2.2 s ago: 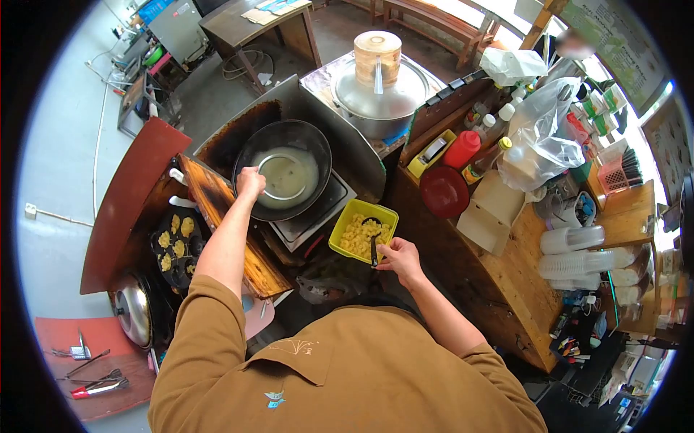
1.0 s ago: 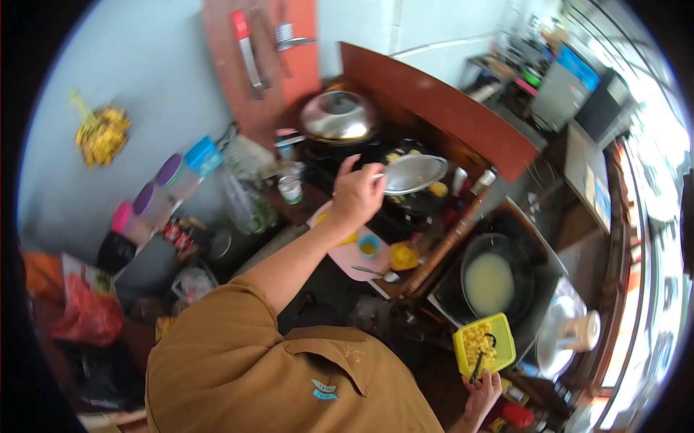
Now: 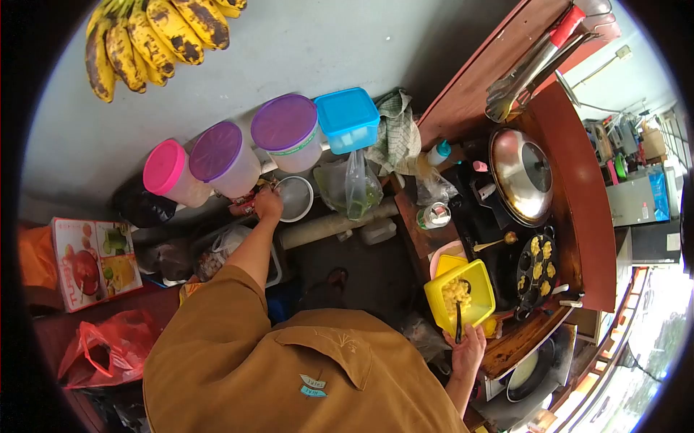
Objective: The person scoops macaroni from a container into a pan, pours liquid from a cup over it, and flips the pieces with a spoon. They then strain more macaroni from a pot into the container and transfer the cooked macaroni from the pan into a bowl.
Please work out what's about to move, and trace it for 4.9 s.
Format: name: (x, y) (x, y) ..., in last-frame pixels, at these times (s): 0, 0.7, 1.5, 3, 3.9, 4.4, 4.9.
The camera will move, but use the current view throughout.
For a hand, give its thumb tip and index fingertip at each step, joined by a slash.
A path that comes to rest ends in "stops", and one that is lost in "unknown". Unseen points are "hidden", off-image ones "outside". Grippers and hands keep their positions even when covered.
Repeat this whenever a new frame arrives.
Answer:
metal mesh strainer: (293, 199) (314, 207) (378, 262) hidden hidden hidden hidden
yellow plastic macaroni container: (460, 298) (449, 283) (471, 284) (457, 275) stops
long gold metal spoon: (497, 241) (497, 241) (497, 241) (512, 245) (547, 260) (562, 267) (556, 260)
red bowl: outside outside outside outside outside (532, 381) (544, 335)
loose macaroni patty: (547, 250) (547, 250) (547, 250) (547, 250) (547, 250) (547, 250) (543, 265)
left hand: (278, 188)/(271, 190) (286, 210)/(276, 203) (464, 312)/(470, 307) (506, 254)/(503, 247) (557, 263)/(557, 261) (570, 262)/(565, 260) (564, 249)/(561, 255)
right hand: (468, 325)/(468, 320) (448, 305)/(446, 303) (438, 361)/(432, 356) outside outside (522, 402)/(520, 399) (536, 355)/(527, 355)

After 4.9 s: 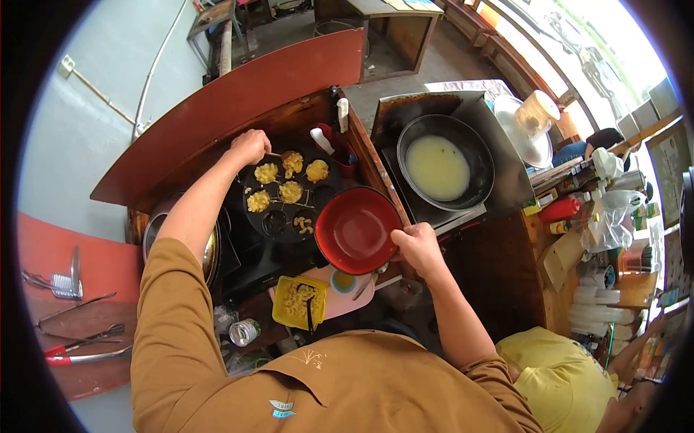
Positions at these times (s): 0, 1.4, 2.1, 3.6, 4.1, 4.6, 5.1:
long gold metal spoon: (278, 155) (296, 164) (310, 171) (310, 175) stops
red bowl: (359, 229) (335, 203) (356, 234) (358, 233) (357, 230) (358, 223) (355, 219)
loose macaroni patty: (293, 162) (327, 212) (342, 239) (344, 239) (344, 236) (346, 227) (344, 224)
left hand: (257, 152)/(267, 153) (276, 174)/(281, 170) (291, 174)/(295, 169) (289, 175)/(297, 173) (293, 173)/(296, 178) (287, 173)/(291, 174) (290, 178)/(295, 176)
right hand: (395, 235)/(394, 246) (356, 210)/(361, 224) (375, 245)/(375, 257) (378, 247)/(377, 259) (377, 243)/(376, 254) (375, 237)/(374, 248) (374, 233)/(373, 245)

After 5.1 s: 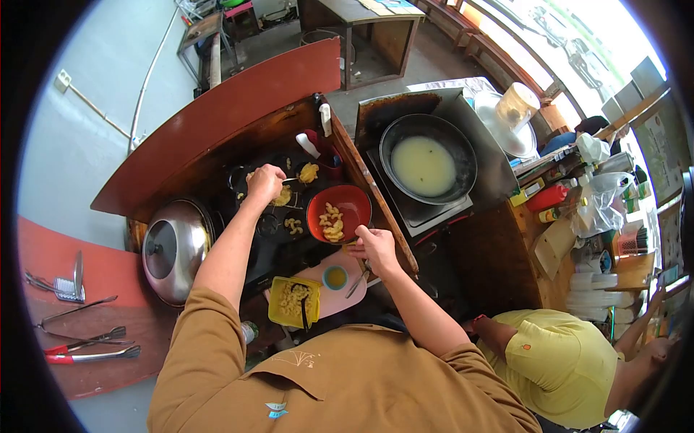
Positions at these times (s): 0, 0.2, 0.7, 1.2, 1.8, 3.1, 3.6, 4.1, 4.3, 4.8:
long gold metal spoon: (293, 179) (290, 178) (295, 201) (261, 186) (271, 189) (269, 210) (259, 202) (264, 209) (241, 210) (243, 213)
red bowl: (338, 214) (337, 213) (323, 205) (322, 214) (332, 240) (340, 247) (338, 247) (337, 253) (336, 254) (338, 260)
macaroni egg patty: (308, 173) (306, 171) (318, 209) (317, 220) (327, 246) (335, 252) (333, 254) (333, 259) (332, 260) (333, 266)
macaroni egg patty: (282, 196) (282, 196) (282, 196) (282, 196) (282, 196) (280, 193) (261, 182) (281, 195) stops
left hand: (279, 181)/(283, 179) (277, 182)/(280, 179) (276, 209)/(279, 206) (248, 201)/(247, 199) (257, 213)/(258, 205) (260, 220)/(264, 214) (255, 217)/(255, 210) (261, 234)/(260, 224) (246, 234)/(244, 228) (246, 224)/(244, 223)
right hand: (358, 228)/(358, 240) (357, 226)/(359, 236) (346, 215)/(348, 227) (347, 224)/(349, 233) (360, 249)/(362, 257) (368, 254)/(370, 263) (366, 255)/(367, 264) (367, 261)/(367, 269) (366, 262)/(366, 270) (368, 267)/(369, 274)

